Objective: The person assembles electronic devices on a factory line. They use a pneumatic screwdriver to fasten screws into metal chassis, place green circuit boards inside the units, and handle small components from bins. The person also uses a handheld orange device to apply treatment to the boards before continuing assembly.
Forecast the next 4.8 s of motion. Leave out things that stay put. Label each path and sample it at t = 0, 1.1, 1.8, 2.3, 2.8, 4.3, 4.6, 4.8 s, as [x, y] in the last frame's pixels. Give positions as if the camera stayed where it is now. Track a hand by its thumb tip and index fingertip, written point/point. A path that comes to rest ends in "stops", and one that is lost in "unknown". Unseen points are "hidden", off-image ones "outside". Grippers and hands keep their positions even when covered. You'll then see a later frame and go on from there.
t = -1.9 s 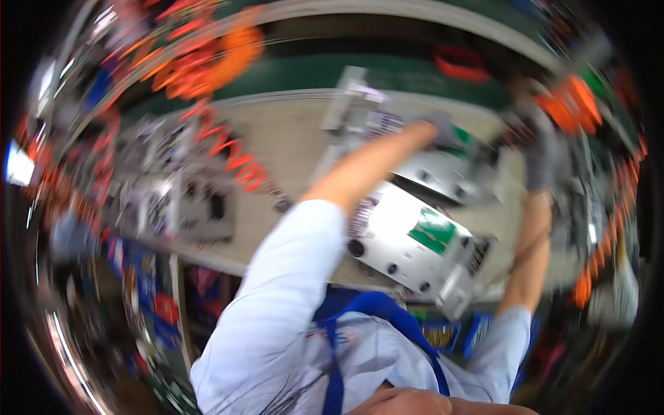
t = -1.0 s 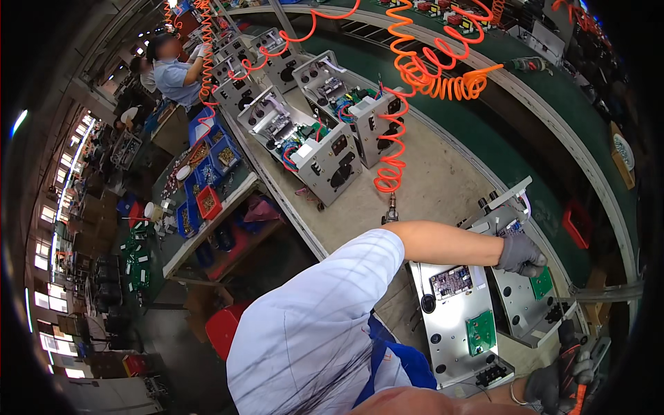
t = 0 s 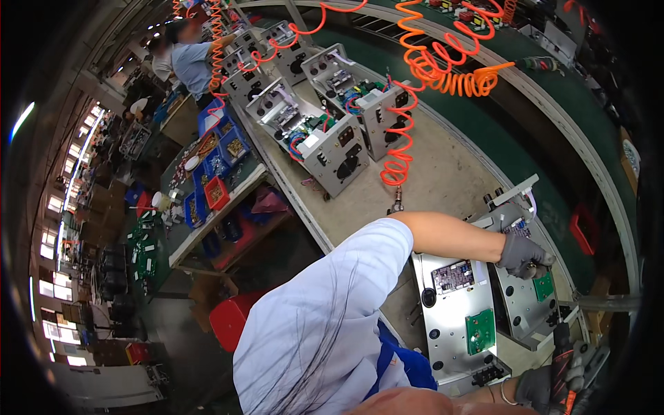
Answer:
orange electric screwdriver: [563, 368] [601, 298] [595, 283] [595, 305] [592, 332] [596, 313] [603, 296] [612, 265]
left hand: [550, 259]/[545, 267] [537, 246]/[535, 253] [540, 262]/[533, 265] [544, 250]/[536, 259] [554, 238]/[547, 253] [539, 236]/[535, 246] [536, 237]/[535, 245] [530, 242]/[533, 244]
right hand: [566, 410]/[572, 387] [603, 279]/[612, 273] [600, 269]/[608, 254] unknown

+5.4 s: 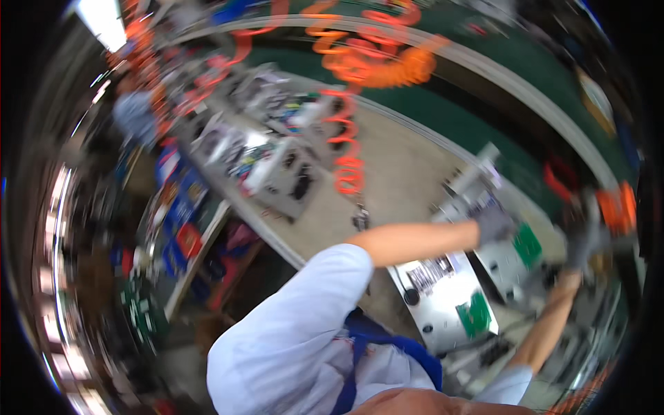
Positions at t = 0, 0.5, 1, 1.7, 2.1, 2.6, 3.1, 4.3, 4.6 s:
orange electric screwdriver: [600, 211] [600, 291] [596, 317] [602, 287] [609, 266] [613, 242] hidden hidden hidden
handful of small brass screws: hidden hidden hidden [498, 235] [500, 236] [498, 235] [497, 223] [345, 285] hidden
left hand: [510, 232]/[509, 232] [525, 203]/[525, 218] [524, 226]/[524, 229] [518, 210]/[513, 229] [516, 208]/[514, 229] [517, 210]/[515, 227] [514, 205]/[515, 214] [348, 264]/[361, 265] [243, 243]/[249, 231]
right hand: [596, 206]/[590, 196] [614, 306]/[614, 278] [609, 322]/[616, 296] [603, 265]/[613, 264] [606, 246]/[612, 240] [609, 227]/[614, 223] unknown

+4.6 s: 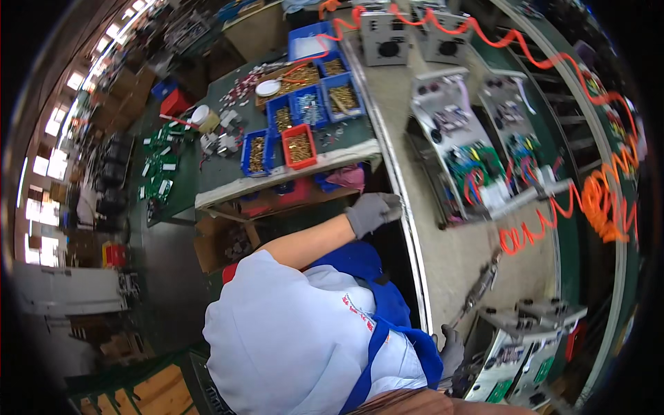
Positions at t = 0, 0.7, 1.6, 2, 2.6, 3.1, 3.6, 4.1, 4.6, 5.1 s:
white round dish of silver screws: outside outside outside outside [374, 413] [352, 401] [355, 398] [377, 384] [389, 392] [406, 388]
left hand: [389, 211]/[398, 200] [312, 170]/[320, 164] [392, 343]/[401, 353] [393, 379]/[399, 378] [382, 406]/[384, 401] outside outside [402, 398]/[379, 403] [411, 405]/[385, 409] [428, 400]/[405, 402]
right hand: [434, 337]/[445, 328] [377, 248]/[385, 238] [394, 395]/[402, 392] outside outside outside outside [368, 404]/[369, 404] [372, 396]/[374, 398] [388, 414]/outside

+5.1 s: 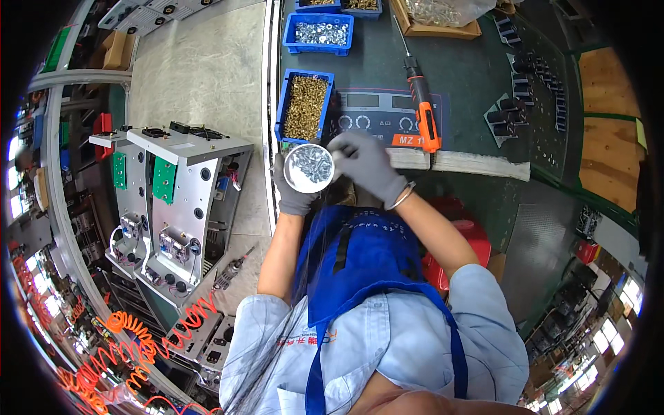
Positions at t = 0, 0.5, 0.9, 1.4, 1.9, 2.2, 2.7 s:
white round dish of silver screws: [309, 168] [338, 199] [356, 185] [355, 184] [356, 197] [421, 210] [553, 200]
left hand: [271, 155]/[311, 142] [309, 181]/[343, 173] [330, 174]/[354, 163] [327, 173]/[350, 163] [335, 179]/[364, 174] [419, 180]/[438, 194] [563, 175]/[574, 191]
right hand: [335, 156]/[333, 147] [326, 144]/[332, 127] [337, 144]/[339, 138] [368, 155]/[368, 149] [377, 217]/[388, 186] [427, 238]/[455, 200] [569, 242]/[590, 233]

